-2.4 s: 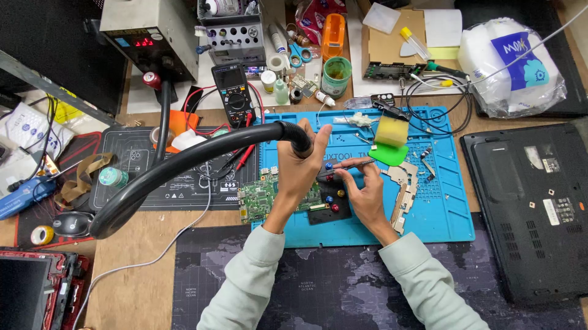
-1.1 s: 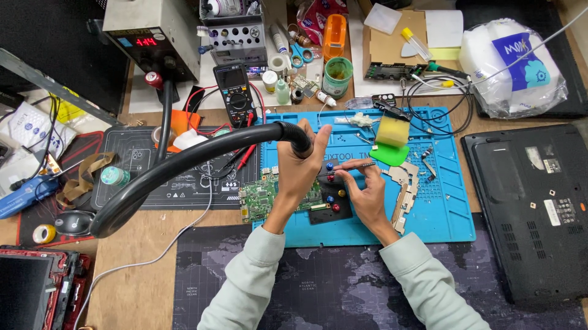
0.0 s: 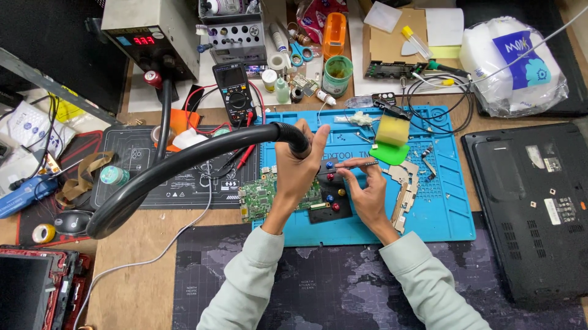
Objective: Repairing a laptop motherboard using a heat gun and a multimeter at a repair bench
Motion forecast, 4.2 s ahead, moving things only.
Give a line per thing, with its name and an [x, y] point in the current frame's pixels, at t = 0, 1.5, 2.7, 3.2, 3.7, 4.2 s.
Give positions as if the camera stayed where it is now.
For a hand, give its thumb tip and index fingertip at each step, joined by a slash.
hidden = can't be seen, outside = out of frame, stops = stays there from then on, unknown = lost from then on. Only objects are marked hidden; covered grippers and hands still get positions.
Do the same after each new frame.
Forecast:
black heat gun with hose: [298, 143] [268, 148] [267, 148] [294, 123] [268, 138] [272, 148]
metal tweezers: [349, 167] [352, 129] [352, 129] [352, 128] [358, 130] [351, 164]
left hand: [326, 127]/[314, 153] [291, 122]/[287, 146] [291, 122]/[287, 147] [322, 101]/[314, 120] [292, 112]/[287, 135] [298, 126]/[294, 152]
right hand: [339, 169]/[342, 167] [344, 129]/[350, 125] [345, 129]/[351, 125] [345, 128]/[350, 124] [350, 130]/[355, 125] [343, 166]/[347, 163]

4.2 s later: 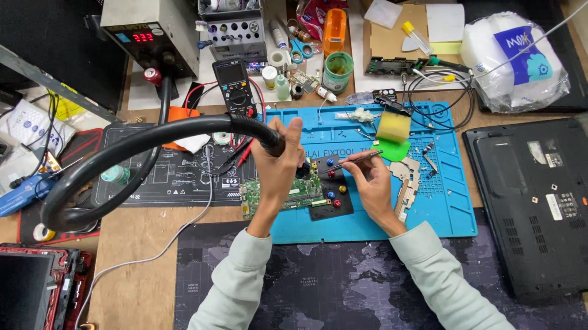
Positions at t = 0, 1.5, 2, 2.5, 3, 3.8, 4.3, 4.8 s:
black heat gun with hose: [274, 144] [302, 138] [305, 138] [305, 138] [305, 138] [304, 138] [302, 138] [296, 140]
left hand: [299, 121]/[295, 148] [330, 123]/[320, 149] [334, 123]/[322, 149] [333, 124]/[322, 150] [332, 124]/[321, 150] [333, 124]/[321, 150] [330, 124]/[320, 150] [324, 123]/[314, 150]

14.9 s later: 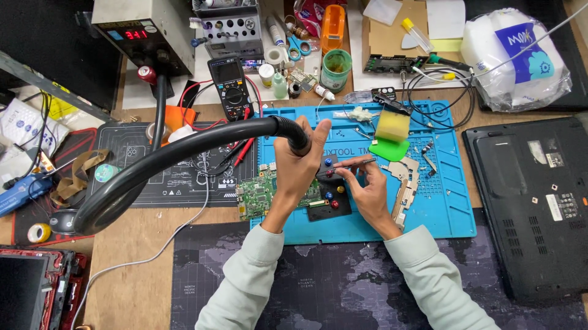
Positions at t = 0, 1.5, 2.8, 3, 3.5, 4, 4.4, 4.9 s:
black heat gun with hose: [299, 140] [291, 143] [265, 149] [265, 149] [268, 142] [275, 131] [264, 134] [258, 140]
metal tweezers: [348, 166] [353, 162] [352, 136] stops
left hand: [327, 123]/[316, 151] [321, 124]/[310, 152] [284, 118]/[284, 146] [284, 119]/[284, 148] [285, 111]/[287, 135] [292, 105]/[292, 126] [279, 106]/[279, 128] [273, 110]/[275, 133]
right hand: [336, 169]/[340, 166] [343, 164]/[346, 161] [340, 133]/[346, 134] stops

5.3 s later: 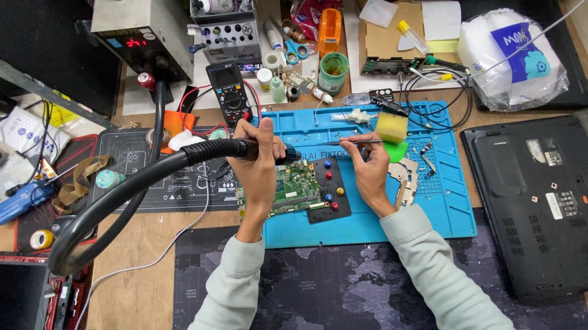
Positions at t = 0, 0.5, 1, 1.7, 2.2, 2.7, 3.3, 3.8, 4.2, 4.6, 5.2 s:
black heat gun with hose: [252, 150] [274, 149] [294, 144] stops
metal tweezers: [355, 142] [351, 171] stops
left hand: [268, 120]/[271, 143] [300, 127]/[298, 152] [323, 127]/[314, 153] [320, 128]/[311, 155] stops
right hand: [340, 141]/[346, 142] [340, 170]/[342, 168] [337, 173]/[340, 171] stops

